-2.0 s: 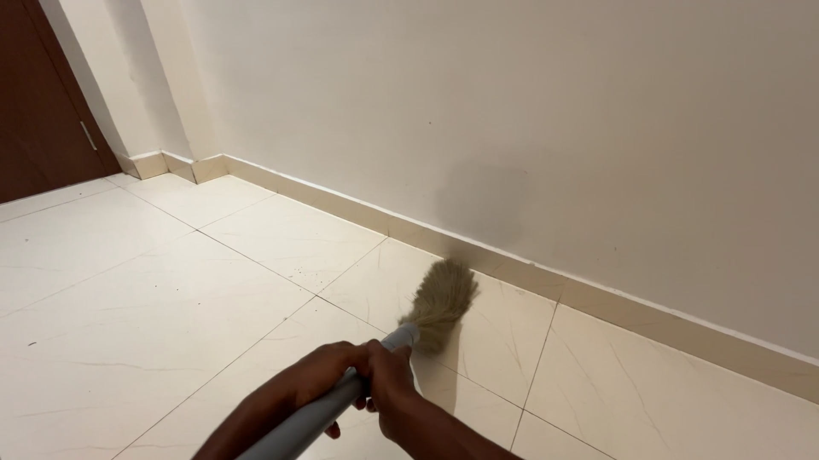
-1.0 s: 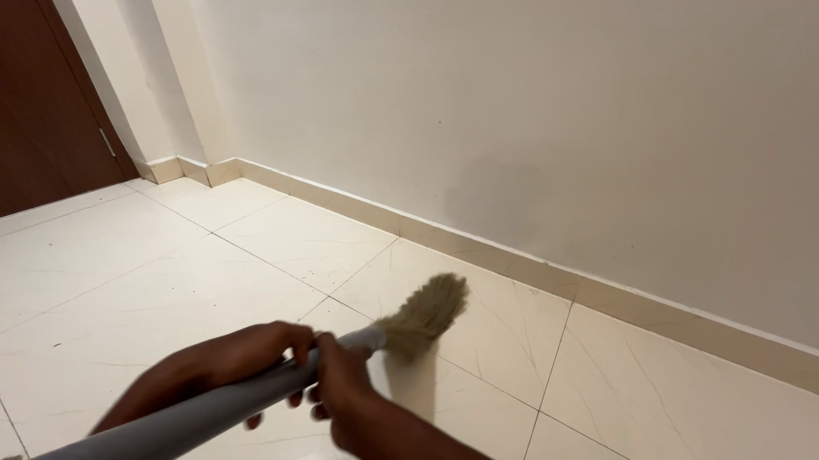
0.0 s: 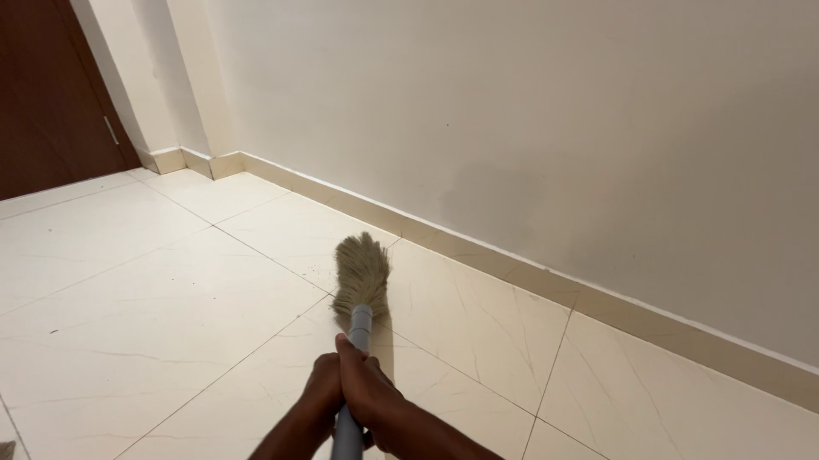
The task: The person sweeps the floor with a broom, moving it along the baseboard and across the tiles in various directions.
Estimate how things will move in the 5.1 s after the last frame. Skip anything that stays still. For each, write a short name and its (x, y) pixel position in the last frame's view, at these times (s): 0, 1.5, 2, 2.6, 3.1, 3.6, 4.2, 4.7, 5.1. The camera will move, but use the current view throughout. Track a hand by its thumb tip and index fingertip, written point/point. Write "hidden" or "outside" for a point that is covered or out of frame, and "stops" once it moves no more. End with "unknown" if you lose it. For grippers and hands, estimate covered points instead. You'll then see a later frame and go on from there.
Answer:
grass broom with grey-blue handle: (361, 321) (364, 325) (345, 304) (267, 346) (285, 349) (242, 336) (254, 358) (240, 328) (215, 371)
left hand: (362, 351)/(371, 376) (415, 318)/(423, 342) (378, 322)/(380, 340) (306, 342)/(310, 359) (321, 366)/(305, 377) (289, 348)/(279, 373) (299, 365)/(291, 384) (288, 349)/(278, 366) (271, 370)/(249, 402)
right hand: (344, 335)/(359, 365) (434, 349)/(436, 360) (369, 368)/(370, 368) (332, 406)/(335, 412) (300, 435)/(335, 432) (309, 444)/(322, 401) (314, 441)/(323, 423) (296, 437)/(306, 401) (303, 444)/(306, 427)

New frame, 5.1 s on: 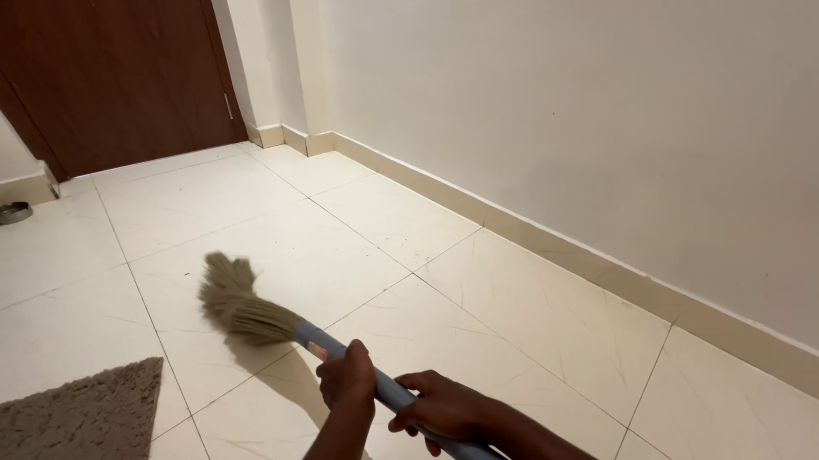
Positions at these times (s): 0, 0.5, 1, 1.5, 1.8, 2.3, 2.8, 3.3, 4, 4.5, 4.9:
grass broom with grey-blue handle: (314, 339) (380, 327) (378, 300) (256, 317) (264, 348) (282, 317) (194, 348) (237, 349) (197, 358) (251, 347) (238, 330)
left hand: (358, 346)/(335, 372) (417, 346)/(394, 363) (414, 326)/(396, 342) (300, 332)/(285, 356) (307, 355)/(298, 378) (320, 338)/(303, 356) (244, 358)/(232, 383) (278, 366)/(261, 384) (248, 366)/(240, 391) (291, 365)/(278, 383) (278, 354)/(260, 372)
right hand: (395, 423)/(393, 407) (429, 412)/(430, 404) (428, 406)/(439, 376) (317, 412)/(327, 389) (320, 427)/(330, 415) (321, 415)/(333, 399) (259, 437)/(276, 406) (276, 436)/(294, 425) (266, 443)/(277, 421) (285, 440)/(300, 423) (281, 438)/(296, 410)

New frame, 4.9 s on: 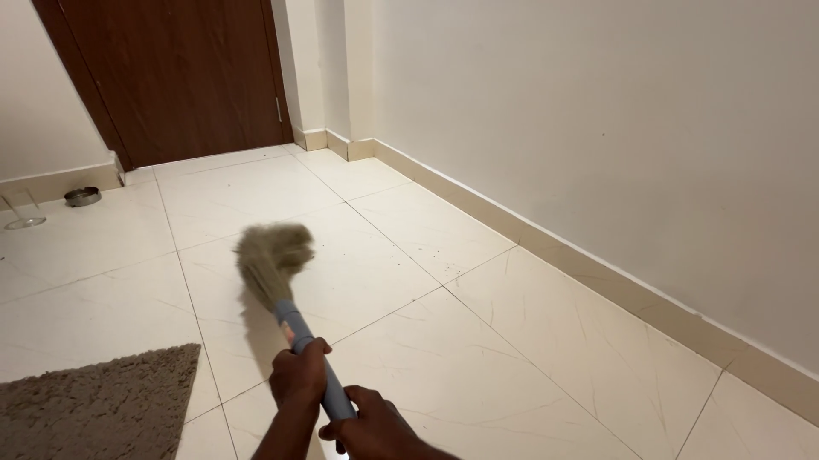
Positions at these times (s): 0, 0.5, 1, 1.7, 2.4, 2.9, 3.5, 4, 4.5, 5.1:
grass broom with grey-blue handle: (292, 322) (273, 334) (315, 301) (286, 327) (276, 309) (310, 316) (280, 321) (314, 319) (306, 313) (377, 309)
left hand: (325, 349)/(307, 364) (309, 342)/(300, 365) (339, 316)/(333, 335) (317, 338)/(302, 358) (317, 326)/(297, 335) (340, 332)/(326, 347) (325, 332)/(304, 346) (344, 336)/(330, 348) (345, 323)/(317, 338) (418, 312)/(396, 326)
right hand: (328, 432)/(340, 406) (323, 397)/(325, 405) (339, 376)/(338, 384) (325, 387)/(325, 402) (326, 384)/(328, 389) (333, 385)/(336, 396) (341, 387)/(342, 389) (337, 387)/(342, 393) (361, 374)/(362, 378) (423, 359)/(433, 373)

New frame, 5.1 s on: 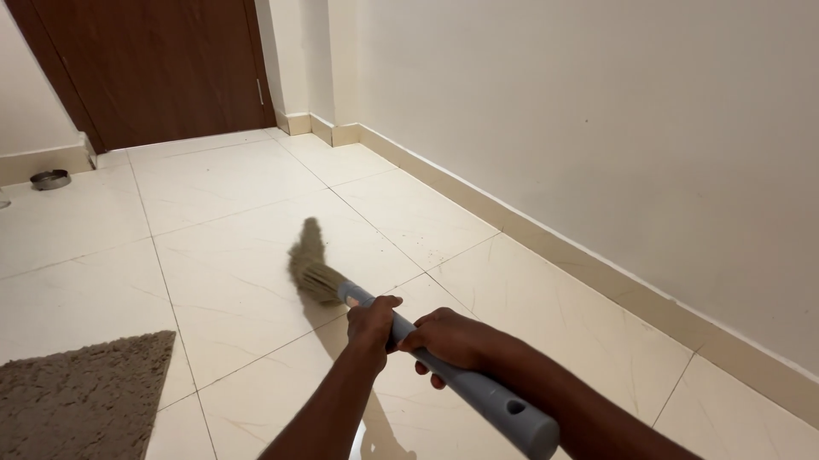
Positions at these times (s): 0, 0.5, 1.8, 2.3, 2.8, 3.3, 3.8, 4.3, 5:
grass broom with grey-blue handle: (356, 296) (345, 278) (354, 292) (380, 293) (363, 287) (354, 290) (350, 293) (361, 276) (430, 347)
left hand: (398, 299)/(376, 314) (378, 291)/(363, 304) (385, 303)/(377, 320) (409, 309)/(399, 319) (391, 303)/(386, 310) (372, 294)/(371, 306) (344, 303)/(368, 326) (372, 325)/(389, 349) (390, 459)/outside
right hand: (401, 346)/(412, 359) (386, 339)/(391, 347) (395, 350)/(404, 352) (403, 348)/(417, 355) (385, 348)/(402, 346) (391, 307)/(397, 343) (369, 295)/(372, 338) (354, 315)/(364, 341) (405, 386)/(398, 423)

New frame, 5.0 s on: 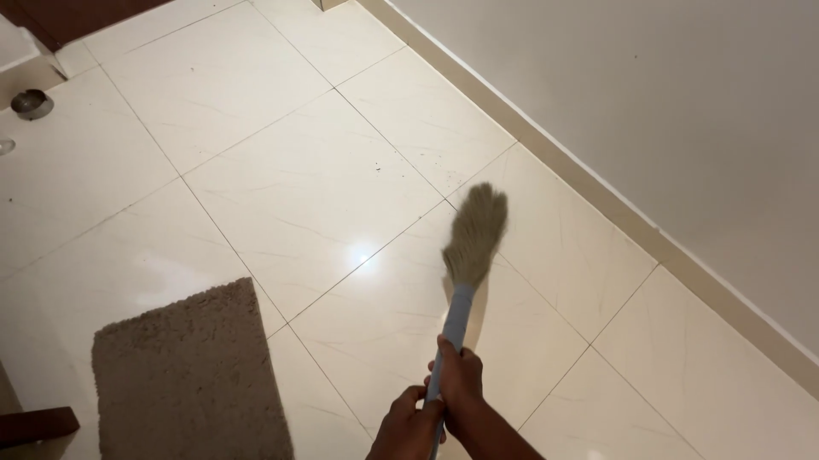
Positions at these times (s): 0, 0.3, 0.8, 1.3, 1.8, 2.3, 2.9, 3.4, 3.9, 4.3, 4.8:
grass broom with grey-blue handle: (461, 299) (452, 310) (451, 262) (459, 314) (442, 277) (490, 277) (510, 265) (543, 288) (499, 275) (514, 287) (485, 304)
left hand: (438, 398)/(434, 403) (435, 404)/(430, 412) (449, 359)/(441, 360) (438, 430)/(429, 420) (437, 369)/(433, 376) (478, 378)/(468, 382) (511, 348)/(506, 366) (513, 377)/(505, 385) (483, 360)/(474, 372) (485, 390)/(478, 390) (460, 397)/(453, 405)
right hand: (442, 338)/(436, 356) (435, 347)/(432, 364) (438, 301)/(432, 320) (448, 354)/(443, 373) (429, 315)/(427, 334) (477, 317)/(470, 332) (492, 298)/(488, 316) (520, 321)/(510, 338) (480, 309)/(478, 325) (496, 325)/(506, 331) (468, 338)/(470, 348)

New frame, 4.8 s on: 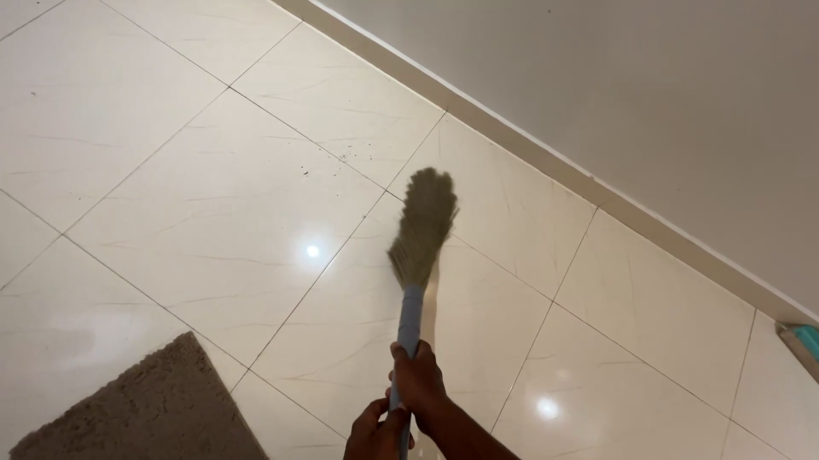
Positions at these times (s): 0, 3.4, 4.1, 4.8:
grass broom with grey-blue handle: (412, 302) (318, 273) (360, 236) (359, 254)
left hand: (402, 403)/(399, 409) (342, 340)/(352, 361) (365, 340)/(355, 341) (348, 338)/(345, 350)
right hand: (397, 345)/(403, 352) (320, 313)/(335, 317) (356, 288)/(361, 290) (346, 289)/(354, 307)

